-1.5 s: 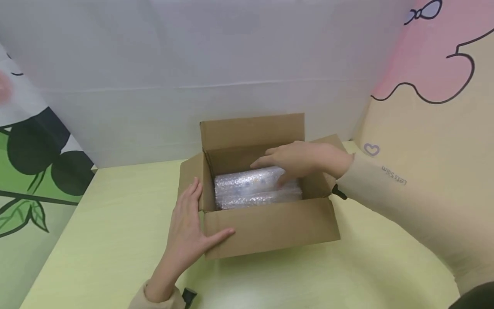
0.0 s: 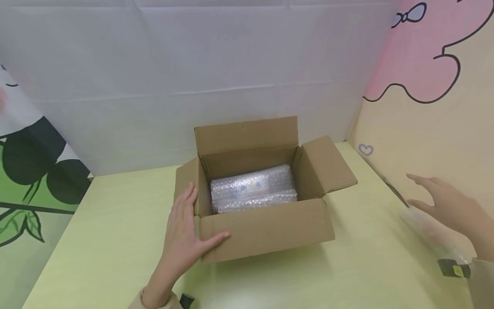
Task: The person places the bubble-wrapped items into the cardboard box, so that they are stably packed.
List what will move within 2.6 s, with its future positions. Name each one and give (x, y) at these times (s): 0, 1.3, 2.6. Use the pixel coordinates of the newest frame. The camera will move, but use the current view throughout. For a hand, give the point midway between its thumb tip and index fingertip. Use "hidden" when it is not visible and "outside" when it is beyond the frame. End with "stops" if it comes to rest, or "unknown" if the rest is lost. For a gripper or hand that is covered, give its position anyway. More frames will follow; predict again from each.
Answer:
right hand: (398, 189) (423, 224) unknown

